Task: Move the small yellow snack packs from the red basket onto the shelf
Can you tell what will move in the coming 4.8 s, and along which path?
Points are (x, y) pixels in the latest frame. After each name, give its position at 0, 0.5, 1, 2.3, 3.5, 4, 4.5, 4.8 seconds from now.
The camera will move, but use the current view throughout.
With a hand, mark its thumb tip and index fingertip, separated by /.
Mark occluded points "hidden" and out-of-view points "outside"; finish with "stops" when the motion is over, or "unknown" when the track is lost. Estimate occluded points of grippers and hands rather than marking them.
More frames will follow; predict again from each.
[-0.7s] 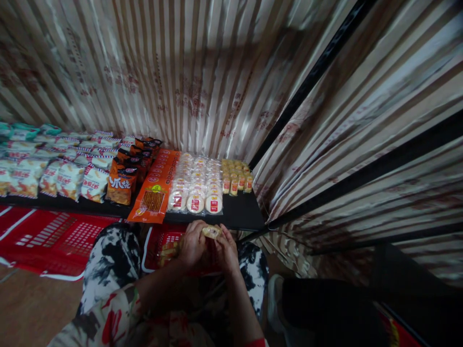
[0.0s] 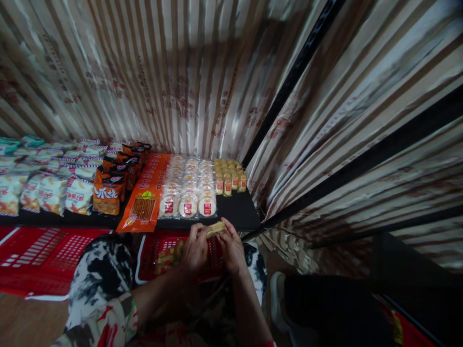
small yellow snack pack with red label: (214, 229) (220, 222) (217, 227) (234, 212) (236, 208) (241, 204) (243, 193) (241, 189)
left hand: (204, 240)/(212, 227) (210, 240)/(220, 233) (213, 242)/(217, 237) (225, 220)/(233, 213) (231, 213)/(236, 210) (236, 211)/(240, 207) (240, 203)/(246, 202) (240, 200)/(245, 199)
right hand: (220, 233)/(223, 220) (226, 228)/(228, 213) (224, 228)/(222, 217) (238, 221)/(240, 215) (236, 214)/(238, 212) (240, 210)/(244, 206) (243, 202)/(245, 196) (241, 199)/(244, 192)

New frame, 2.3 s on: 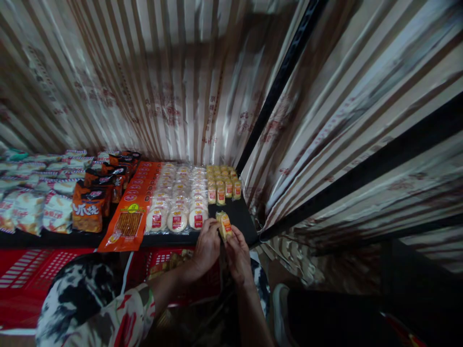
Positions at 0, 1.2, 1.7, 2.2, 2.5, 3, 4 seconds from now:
small yellow snack pack with red label: (225, 225) (229, 218) (234, 214) (236, 202) (234, 197) (233, 194) (230, 191)
left hand: (214, 234)/(223, 226) (223, 225)/(228, 221) (229, 221)/(233, 218) (233, 213)/(240, 212) (233, 210)/(238, 208) (231, 209)/(237, 206) (230, 208)/(235, 202)
right hand: (228, 235)/(232, 227) (228, 225)/(231, 222) (233, 220)/(237, 216) (236, 211)/(238, 204) (235, 208)/(237, 200) (233, 207)/(236, 199) (232, 204)/(231, 200)

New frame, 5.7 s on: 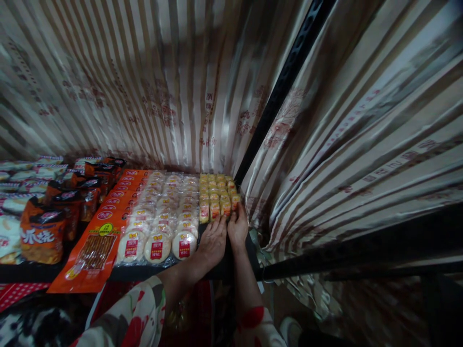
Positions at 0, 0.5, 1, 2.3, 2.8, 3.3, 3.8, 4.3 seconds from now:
left hand: (222, 235)/(228, 221) (222, 236)/(228, 221) (221, 235)/(227, 221) (223, 191)/(222, 181) (229, 181)/(227, 176) (230, 185)/(229, 180) (237, 188)/(235, 181) (223, 181)/(220, 174)
right hand: (236, 213)/(238, 202) (233, 211)/(234, 201) (231, 209)/(236, 200) (224, 201)/(235, 191) (219, 200)/(235, 191) stops

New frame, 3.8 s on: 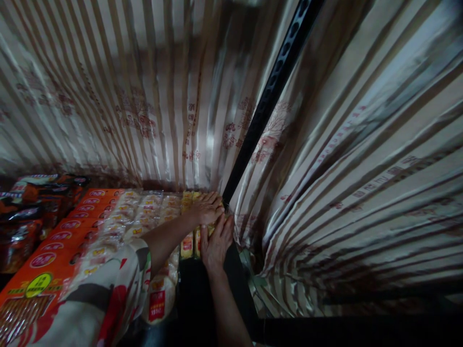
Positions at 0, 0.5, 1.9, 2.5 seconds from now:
left hand: (224, 209)/(223, 200) (208, 200)/(205, 192) (213, 210)/(214, 200) (208, 212)/(209, 202)

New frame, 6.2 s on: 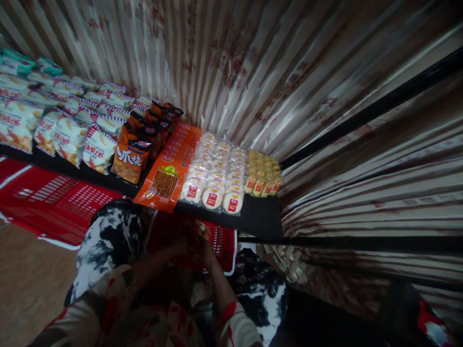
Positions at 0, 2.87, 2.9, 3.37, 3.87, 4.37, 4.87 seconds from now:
small yellow snack pack with red label: hidden (208, 246) (208, 247) (215, 250) (228, 247) (241, 240) (254, 229)

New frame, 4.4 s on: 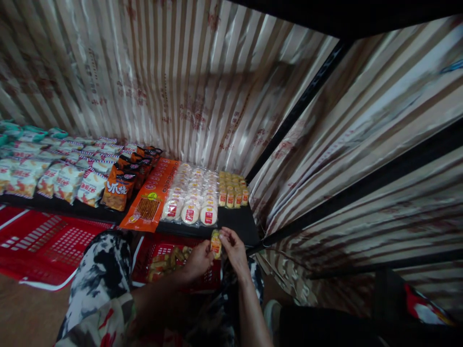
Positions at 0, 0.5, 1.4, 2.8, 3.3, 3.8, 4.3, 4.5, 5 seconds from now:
small yellow snack pack with red label: (216, 245) (226, 234) (239, 225) (246, 211) (248, 206) (250, 200) stops
left hand: (213, 253)/(216, 251) (223, 242)/(224, 239) (231, 231)/(234, 230) (241, 218)/(240, 215) (240, 217)/(243, 209) stops
right hand: (220, 235)/(221, 230) (228, 236)/(228, 231) (239, 230)/(241, 226) (246, 218)/(249, 212) (247, 211)/(252, 207) (248, 207)/(253, 203) (247, 205)/(248, 202) stops

